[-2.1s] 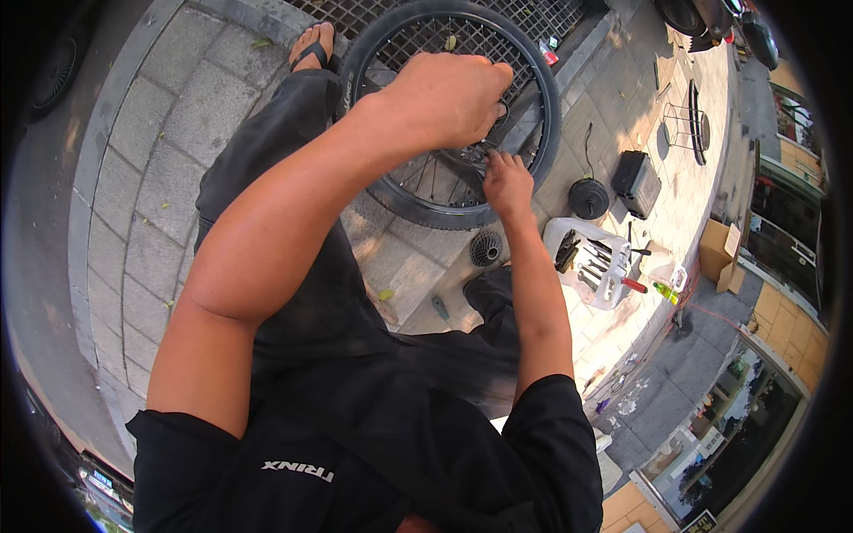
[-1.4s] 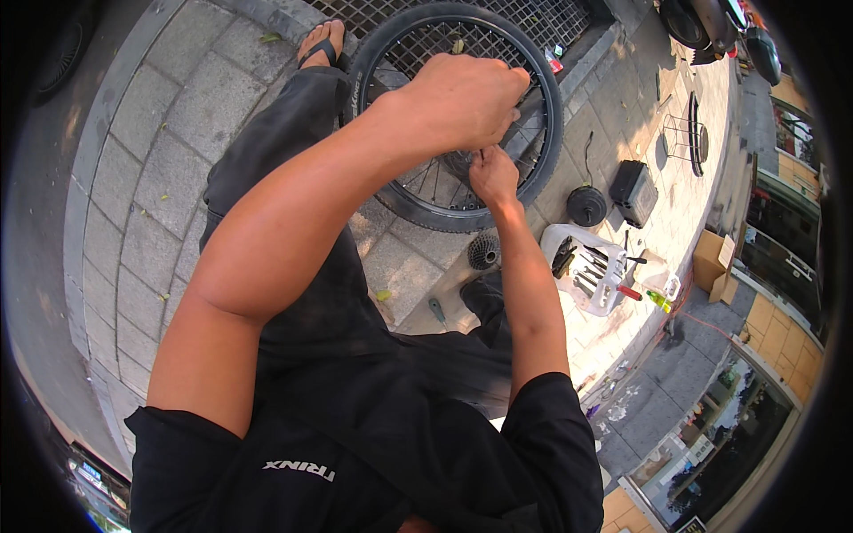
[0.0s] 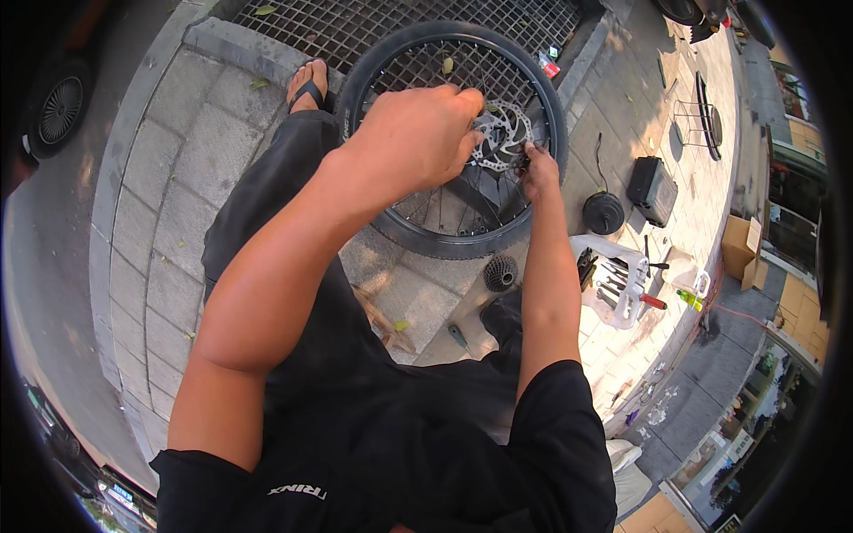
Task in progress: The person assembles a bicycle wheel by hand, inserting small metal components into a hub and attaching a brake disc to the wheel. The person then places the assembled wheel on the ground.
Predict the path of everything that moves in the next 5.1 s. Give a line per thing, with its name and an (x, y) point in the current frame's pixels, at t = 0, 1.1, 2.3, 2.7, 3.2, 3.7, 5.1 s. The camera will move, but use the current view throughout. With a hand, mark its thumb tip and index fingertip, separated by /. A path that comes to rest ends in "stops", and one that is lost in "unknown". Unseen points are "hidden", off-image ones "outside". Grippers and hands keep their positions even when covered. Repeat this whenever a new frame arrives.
bicycle wheel with black tire: (453, 140) (453, 140) (453, 140) (453, 140) (453, 140) (455, 143) (474, 160)
silver brake disc: (500, 136) (467, 135) (465, 136) (466, 135) (464, 135) (463, 129) (486, 140)
left hand: (470, 137)/(463, 115) (451, 137)/(445, 110) (455, 153)/(455, 126) (459, 157)/(458, 130) (457, 160)/(455, 132) (457, 154)/(455, 126) (426, 271)/(436, 244)
right hand: (527, 144)/(519, 144) (496, 138)/(495, 139) (495, 139)/(495, 137) (497, 137)/(494, 137) (496, 137)/(492, 139) (534, 215)/(526, 217) (453, 254)/(449, 247)

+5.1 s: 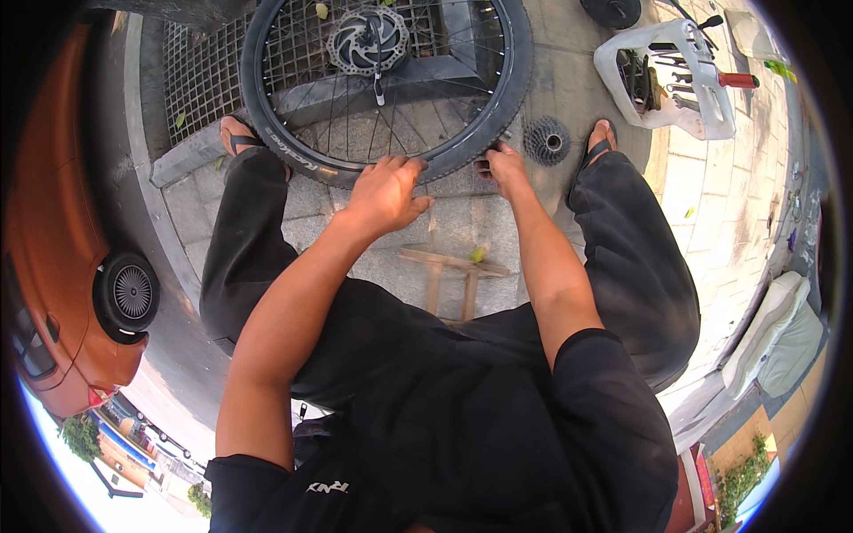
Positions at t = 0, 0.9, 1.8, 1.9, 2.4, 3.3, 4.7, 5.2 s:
bicycle wheel with black tire: (384, 64) (416, 61) (406, 62) (407, 63) (403, 63) (423, 68) (374, 84) (377, 82)
silver brake disc: (368, 41) (367, 32) (363, 35) (361, 37) (354, 40) (389, 45) (360, 57) (363, 56)
small metal bolts: hidden (550, 154) (550, 154) (550, 154) (550, 154) (550, 154) (508, 165) (497, 161)
left hand: (426, 202)/(420, 168) (404, 196)/(411, 143) (405, 197)/(404, 147) (405, 197)/(404, 147) (410, 187)/(411, 142) (410, 176)/(411, 133) (413, 188)/(419, 148) (414, 193)/(422, 153)
right hand: (485, 151)/(479, 146) (450, 133)/(448, 120) (415, 138)/(411, 126) (434, 149)/(430, 141) (462, 178)/(460, 172) (512, 164)/(516, 158) (517, 147)/(507, 150) (496, 166)/(503, 157)

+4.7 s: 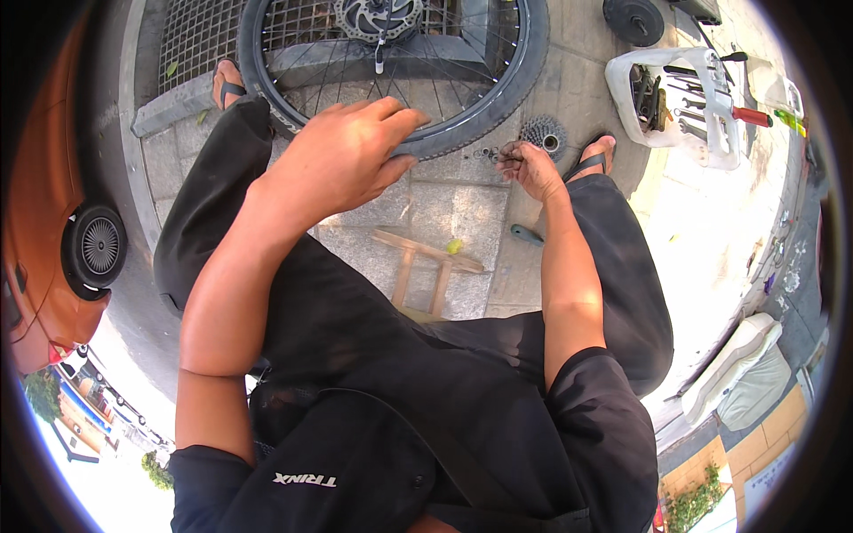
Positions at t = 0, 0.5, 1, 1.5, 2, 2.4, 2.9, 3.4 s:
small metal bolts: (507, 157) (495, 153) (492, 155) (508, 166) (492, 154) (506, 167) (495, 149) (471, 157)
right hand: (515, 144)/(504, 146) (489, 160)/(498, 153) (492, 162)/(501, 156) (500, 157)/(499, 164) (488, 158)/(498, 155) (501, 153)/(497, 161) (491, 154)/(497, 153) (468, 161)/(474, 161)

